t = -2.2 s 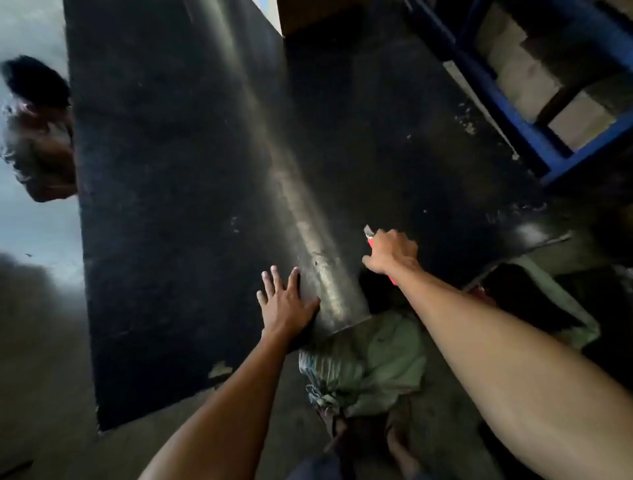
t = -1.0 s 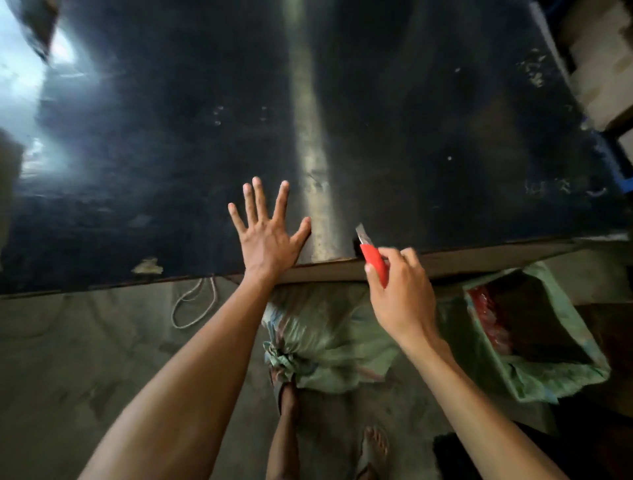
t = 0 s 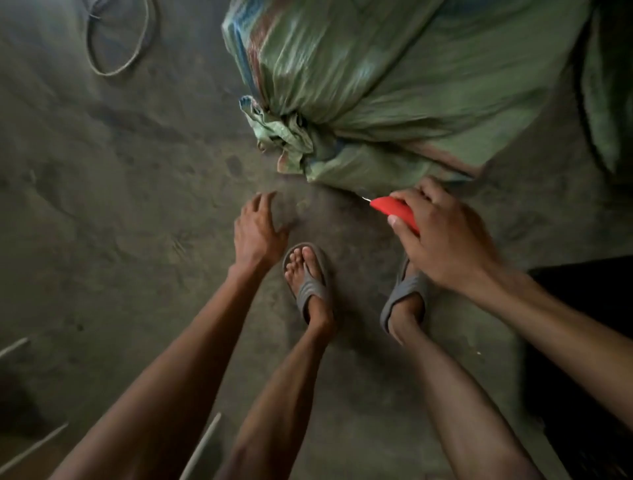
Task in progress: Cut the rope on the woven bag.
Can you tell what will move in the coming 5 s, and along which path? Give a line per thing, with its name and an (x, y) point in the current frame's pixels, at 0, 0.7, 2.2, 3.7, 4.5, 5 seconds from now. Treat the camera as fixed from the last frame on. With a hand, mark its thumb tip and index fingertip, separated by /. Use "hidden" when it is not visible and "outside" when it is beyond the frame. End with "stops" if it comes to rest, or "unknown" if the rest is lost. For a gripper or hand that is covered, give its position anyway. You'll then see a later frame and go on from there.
red utility knife: (394, 210) (337, 94) (601, 57) (499, 131) (479, 143) (488, 144)
green woven bag with blue stripes: (405, 89) (377, 113) (418, 119) (392, 130) stops
red plastic rope: hidden hidden (416, 57) (432, 6) (442, 19) (446, 11)
left hand: (288, 228)/(270, 193) (298, 127)/(275, 105) (456, 5)/(463, 7) outside outside outside
right hand: (391, 217)/(395, 199) (334, 107)/(325, 82) (600, 83)/(598, 43) (486, 149)/(500, 93) (467, 169)/(469, 117) (475, 166)/(481, 117)

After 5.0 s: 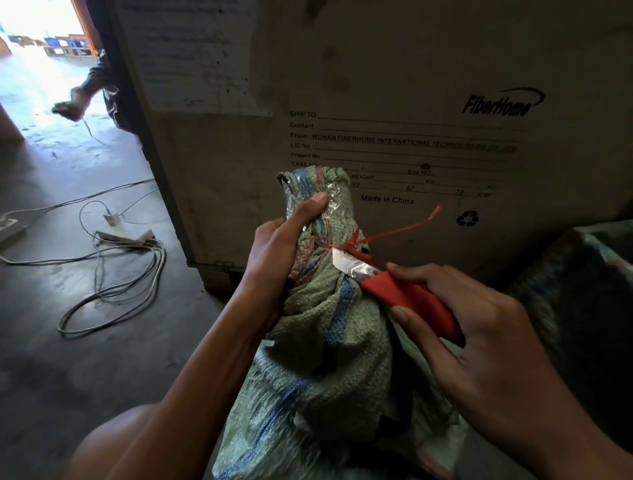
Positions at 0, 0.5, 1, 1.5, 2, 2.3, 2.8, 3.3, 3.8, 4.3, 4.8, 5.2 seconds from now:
red utility knife: (398, 293) (406, 293) (407, 293) (407, 290) (415, 293) (412, 294) (438, 243) (446, 235) (409, 247) (403, 250) (375, 272) (435, 246)
green woven bag with blue stripes: (331, 366) (333, 363) (333, 362) (346, 363) (363, 365) (359, 362) (383, 388) (361, 364) (338, 353) (341, 353) (321, 347) (331, 347)
red plastic rope: (352, 243) (356, 240) (358, 243) (362, 237) (371, 244) (374, 247) (400, 253) (402, 276) (369, 269) (377, 273) (348, 262) (357, 264)
left hand: (329, 199)/(339, 227) (324, 193)/(330, 210) (328, 196)/(336, 213) (324, 188)/(332, 203) (329, 206)/(328, 216) (334, 219)/(339, 242) (370, 256)/(388, 279) (341, 242)/(361, 262) (313, 239)/(320, 249) (319, 236)/(349, 231) (298, 208)/(320, 215) (303, 207)/(336, 225)
right hand: (395, 312)/(386, 275) (399, 311)/(392, 271) (398, 316)/(393, 272) (396, 303)/(399, 257) (406, 312)/(419, 283) (395, 306)/(413, 288) (426, 251)/(441, 232) (472, 235)/(432, 262) (428, 252)/(399, 241) (422, 255)/(394, 246) (387, 274)/(367, 255) (432, 253)/(412, 253)

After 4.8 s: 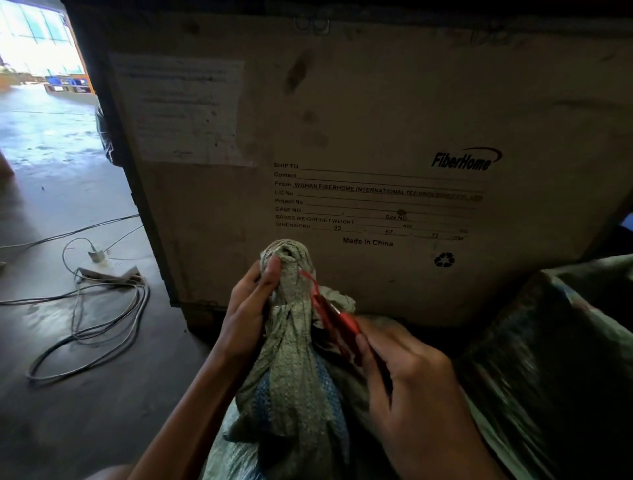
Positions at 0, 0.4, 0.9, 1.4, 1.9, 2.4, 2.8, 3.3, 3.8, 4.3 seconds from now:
red utility knife: (347, 327) (399, 305) (403, 311) (414, 303) (384, 318) (375, 318) (377, 317) (373, 317) (362, 319) (348, 329)
green woven bag with blue stripes: (297, 401) (307, 401) (323, 426) (332, 427) (317, 414) (319, 411) (319, 411) (318, 413) (315, 417) (312, 414)
red plastic rope: (324, 312) (333, 314) (354, 359) (371, 352) (353, 334) (355, 334) (357, 333) (357, 334) (349, 339) hidden
left hand: (276, 261)/(299, 265) (281, 260)/(313, 275) (323, 285)/(346, 288) (332, 280)/(349, 292) (311, 274)/(318, 278) (306, 271)/(309, 270) (307, 272)/(310, 274) (309, 275)/(311, 277) (303, 274)/(300, 275) (286, 275)/(284, 274)
right hand: (357, 330)/(341, 308) (396, 312)/(380, 309) (359, 337)/(375, 304) (375, 326)/(391, 294) (329, 370)/(367, 300) (337, 367)/(362, 288) (338, 370)/(369, 282) (336, 374)/(363, 284) (329, 367)/(359, 273) (324, 371)/(340, 284)

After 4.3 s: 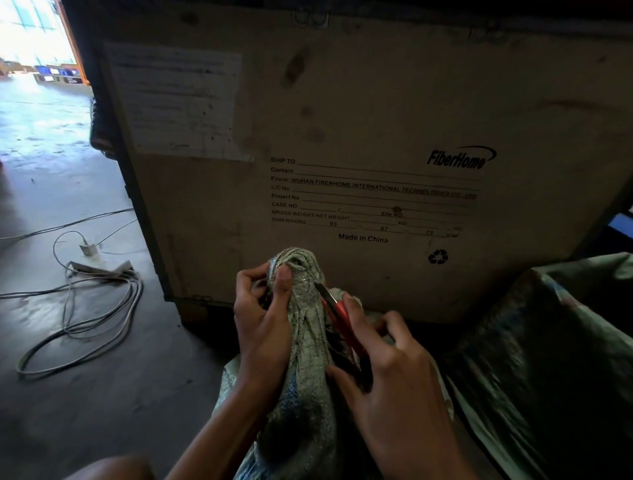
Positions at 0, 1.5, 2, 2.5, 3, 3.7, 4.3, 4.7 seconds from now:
red utility knife: (343, 322) (425, 296) (390, 305) (378, 306) (353, 315) (350, 316) (357, 341) (381, 357)
green woven bag with blue stripes: (307, 406) (330, 418) (320, 425) (309, 415) (302, 410) (304, 416) (311, 424) (322, 424)
left hand: (282, 269)/(280, 269) (336, 328)/(336, 270) (338, 282)/(298, 280) (299, 271)/(323, 294) (296, 251)/(305, 280) (296, 262)/(303, 285) (299, 265)/(291, 292) (290, 256)/(290, 287)
right hand: (319, 363)/(336, 278) (381, 320)/(403, 293) (338, 342)/(368, 295) (344, 327)/(367, 284) (349, 327)/(343, 291) (346, 333)/(341, 294) (349, 345)/(337, 324) (371, 357)/(358, 328)

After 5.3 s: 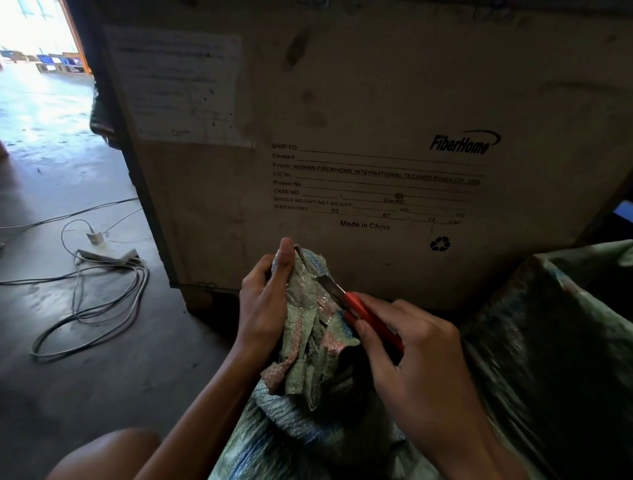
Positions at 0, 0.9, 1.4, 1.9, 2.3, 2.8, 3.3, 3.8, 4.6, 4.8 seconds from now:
red utility knife: (360, 311) (357, 329) (396, 294) (415, 285) (416, 287) (402, 287) (426, 278) (418, 290) (375, 301) (402, 297)
green woven bag with blue stripes: (316, 406) (309, 400) (331, 408) (330, 400) (326, 403) (326, 400) (334, 389) (331, 390) (320, 397) (326, 398)
left hand: (288, 243)/(296, 273) (276, 237)/(286, 278) (312, 245)/(320, 278) (340, 291)/(351, 276) (319, 297)/(340, 296) (321, 293)/(290, 250) (350, 309)/(343, 270) (314, 299)/(314, 257) (299, 256)/(325, 279) (308, 281)/(316, 286)
right hand: (350, 322)/(345, 284) (351, 335)/(339, 293) (349, 321)/(369, 287) (375, 313)/(389, 284) (392, 317)/(389, 289) (362, 312)/(380, 287) (380, 306)/(398, 267) (386, 323)/(391, 284) (350, 332)/(346, 300) (378, 304)/(377, 305)

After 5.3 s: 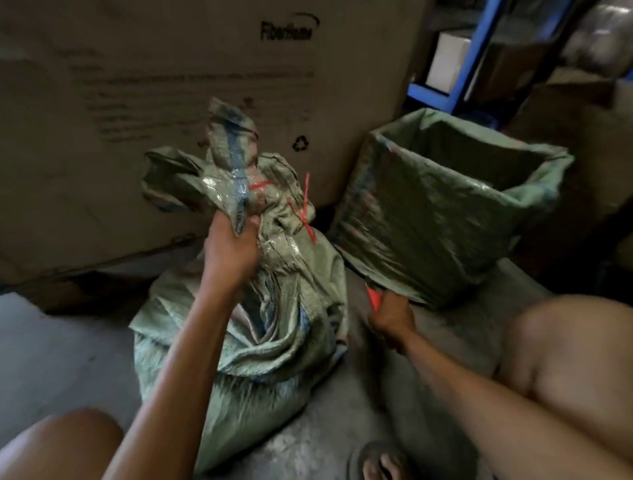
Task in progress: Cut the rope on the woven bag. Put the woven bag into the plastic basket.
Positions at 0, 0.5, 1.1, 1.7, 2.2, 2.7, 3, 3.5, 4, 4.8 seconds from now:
red utility knife: (375, 300) (377, 379) (368, 352) stops
green woven bag with blue stripes: (262, 307) (258, 323) (249, 298) (228, 274) (244, 271) (244, 272) (243, 278) (258, 273) (258, 286) (262, 158)
red plastic rope: (305, 215) (302, 218) (269, 164) (263, 171) (207, 208) (120, 198) (112, 198) (176, 161) (169, 191) (213, 77)
left hand: (257, 215)/(246, 207) (256, 212)/(247, 204) (188, 178)/(219, 166) (176, 195)/(191, 197) (206, 219)/(186, 207) (140, 204)/(142, 201) (119, 206)/(118, 203) (207, 227)/(153, 199) (171, 248)/(168, 259) (192, 148)/(194, 146)
right hand: (368, 309)/(379, 301) (366, 365)/(382, 354) (273, 173)/(259, 186) (241, 203)/(240, 176) (268, 186)/(265, 144) (301, 176)/(285, 180) (293, 190)/(302, 188) (309, 183)/(304, 185) (333, 205)/(331, 197) (325, 142)/(334, 134)

